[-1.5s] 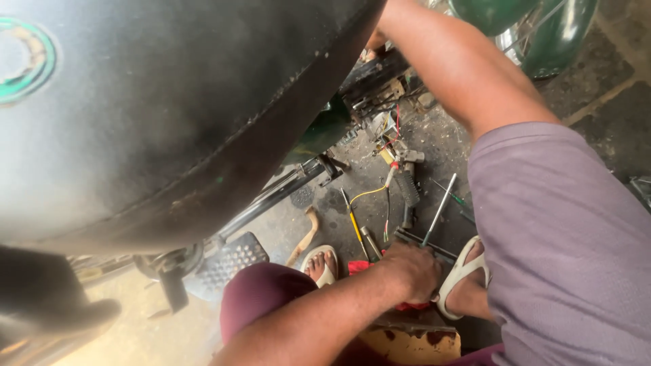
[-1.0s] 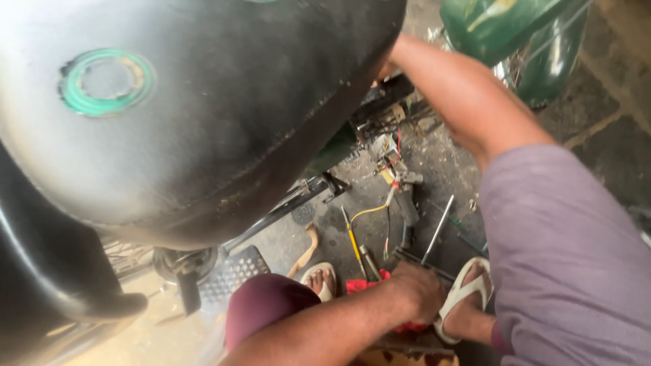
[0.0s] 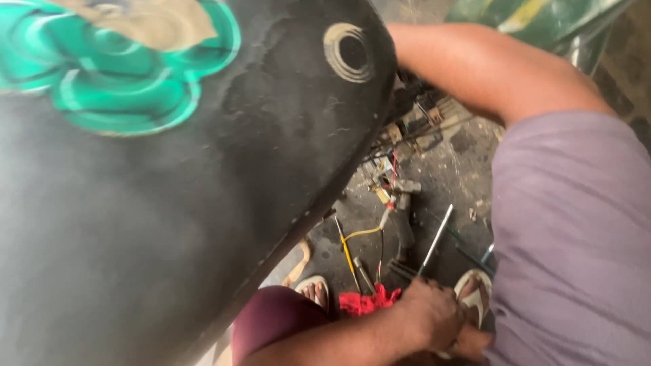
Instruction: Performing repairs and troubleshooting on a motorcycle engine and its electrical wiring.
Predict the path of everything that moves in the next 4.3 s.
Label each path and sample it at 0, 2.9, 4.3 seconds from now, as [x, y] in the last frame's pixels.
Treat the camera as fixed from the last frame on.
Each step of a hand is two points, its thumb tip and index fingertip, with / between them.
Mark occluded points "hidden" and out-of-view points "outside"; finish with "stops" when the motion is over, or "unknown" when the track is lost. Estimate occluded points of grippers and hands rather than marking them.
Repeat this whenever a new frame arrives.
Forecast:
left hand: [449, 344]/[453, 318] [361, 176]/[356, 165] unknown
right hand: [376, 75]/[365, 70] [351, 165]/[361, 165] [392, 211]/[390, 201]

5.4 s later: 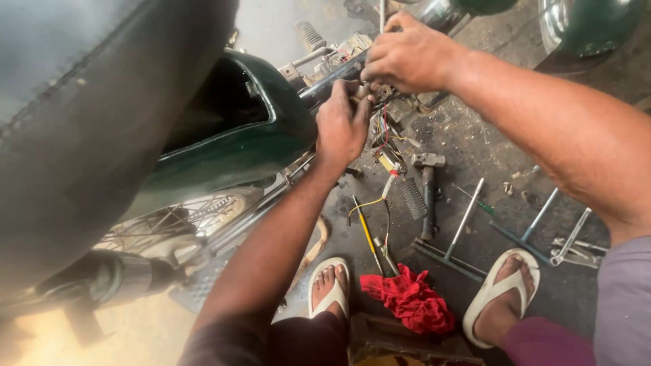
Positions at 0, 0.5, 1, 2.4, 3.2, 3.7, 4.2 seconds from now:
long pale fuel hose: [382, 16] [388, 12] [387, 15] hidden hidden hidden [359, 38]
left hand: [367, 96]/[353, 88] [363, 102]/[367, 106] [364, 116]/[354, 102] [370, 125]/[365, 130] [366, 117]/[377, 118] [375, 118]/[381, 125] [363, 127]/[369, 115]
right hand: [371, 83]/[367, 79] [371, 96]/[365, 88] [375, 110]/[370, 97] unknown

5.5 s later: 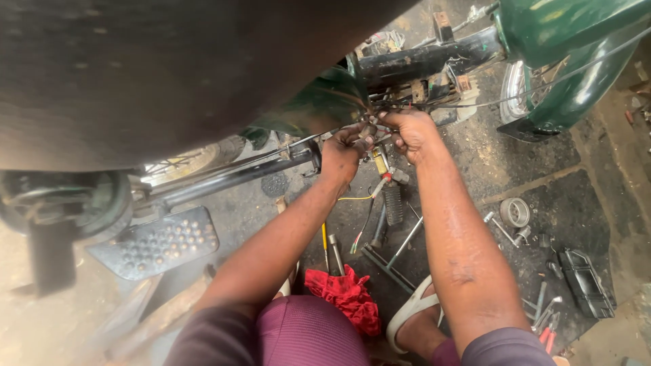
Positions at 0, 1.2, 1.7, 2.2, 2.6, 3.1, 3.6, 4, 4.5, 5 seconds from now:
short grey rubber tube: hidden hidden hidden hidden [377, 129] [367, 139] [372, 125] [373, 133] [375, 126] [363, 123]
left hand: [371, 140]/[366, 125] [361, 127]/[360, 120] [370, 126]/[370, 120] [369, 125]/[364, 119] [370, 122]/[368, 123] [359, 151]/[360, 140] [360, 138]/[360, 131] [324, 152]/[331, 138] [330, 156]/[338, 144] [340, 163]/[342, 129]
right hand: [383, 115]/[384, 118] [377, 112]/[375, 109] [378, 109]/[373, 114] [377, 110]/[369, 115] [385, 128]/[385, 119] [380, 136]/[382, 132] [361, 149]/[364, 140] [360, 140]/[370, 133] [356, 133]/[364, 127] [351, 130]/[358, 131]

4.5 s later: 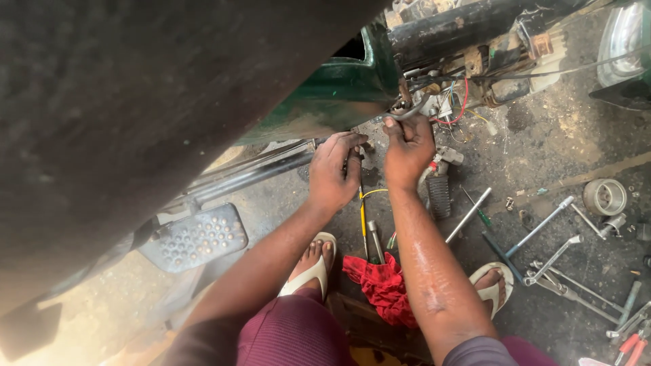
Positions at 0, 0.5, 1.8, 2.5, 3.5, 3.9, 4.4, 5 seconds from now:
short grey rubber tube: [412, 110] [397, 107] [412, 92] hidden hidden hidden hidden hidden
left hand: [354, 153]/[362, 138] [368, 157]/[370, 118] [371, 153]/[374, 108] [374, 148]/[371, 110] [360, 158]/[357, 141] [359, 150]/[358, 131] [361, 132]/[352, 125] [376, 198]/[364, 206]
right hand: [389, 120]/[398, 113] [382, 117]/[391, 118] [407, 102]/[407, 110] [458, 84]/[458, 82] [466, 10]/[477, 29] [377, 107]/[383, 110] [445, 167]/[443, 160] [383, 288]/[385, 276]

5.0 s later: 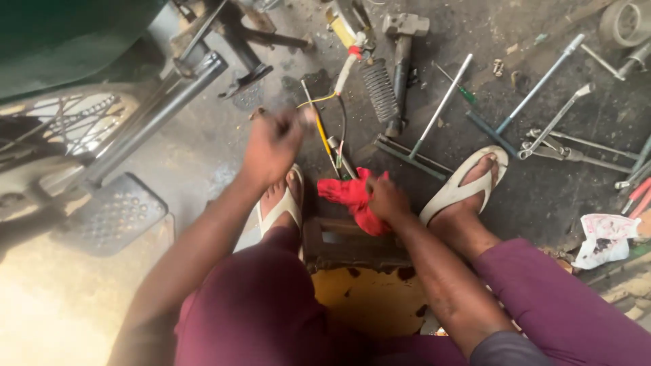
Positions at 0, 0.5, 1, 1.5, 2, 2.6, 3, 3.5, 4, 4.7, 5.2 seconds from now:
red cloth rag: [354, 200] [299, 195] [308, 170] [311, 189] [308, 202] [291, 206] [343, 215] [359, 200] stops
stator coil plate with wires: [348, 27] [348, 27] [348, 27] [348, 27] [348, 27] [348, 27] [348, 27] [366, 41] [400, 43] [441, 37] [526, 116]
left hand: [307, 121]/[301, 134] [330, 188]/[320, 183] [305, 169]/[315, 164] [296, 163]/[321, 175] [316, 196]/[295, 170] [290, 213]/[299, 196] [298, 191]/[290, 168] outside outside outside [281, 31]/outside
right hand: [369, 202]/[369, 191] [329, 181]/[327, 170] [302, 198]/[298, 175] [299, 212]/[302, 179] [314, 207]/[307, 190] [322, 227]/[319, 205] [358, 212]/[355, 198] [357, 60]/[366, 21] [381, 54]/[399, 24] [438, 51]/[458, 17] [534, 118]/[537, 124]

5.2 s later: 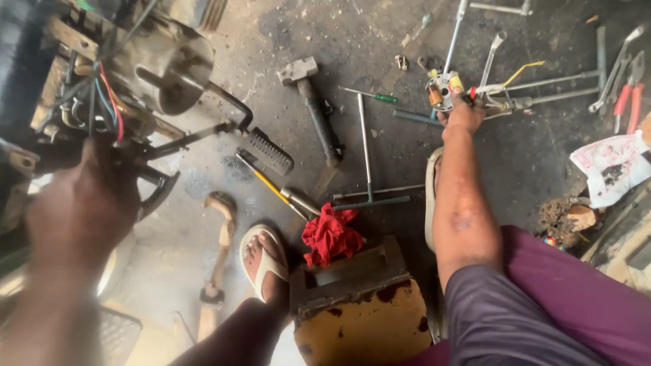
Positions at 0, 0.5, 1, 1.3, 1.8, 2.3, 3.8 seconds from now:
red cloth rag: [332, 234] [319, 227] [200, 248] [186, 303] [256, 306] [294, 283] [367, 134]
small green-handled screwdriver: [374, 96] [374, 96] [374, 96] [374, 96] [374, 96] [369, 86] [407, 121]
left hand: [131, 162]/[113, 142] [242, 351]/[229, 303] [246, 315]/[221, 308] [227, 358]/outside outside/[250, 361] outside/[291, 364] [383, 169]/[389, 139]
right hand: [457, 88]/[466, 90] [325, 255]/[312, 235] [270, 214]/[272, 206] [287, 204]/[282, 194] [294, 176]/[293, 166] [382, 103]/[388, 92] [433, 137]/[436, 122]

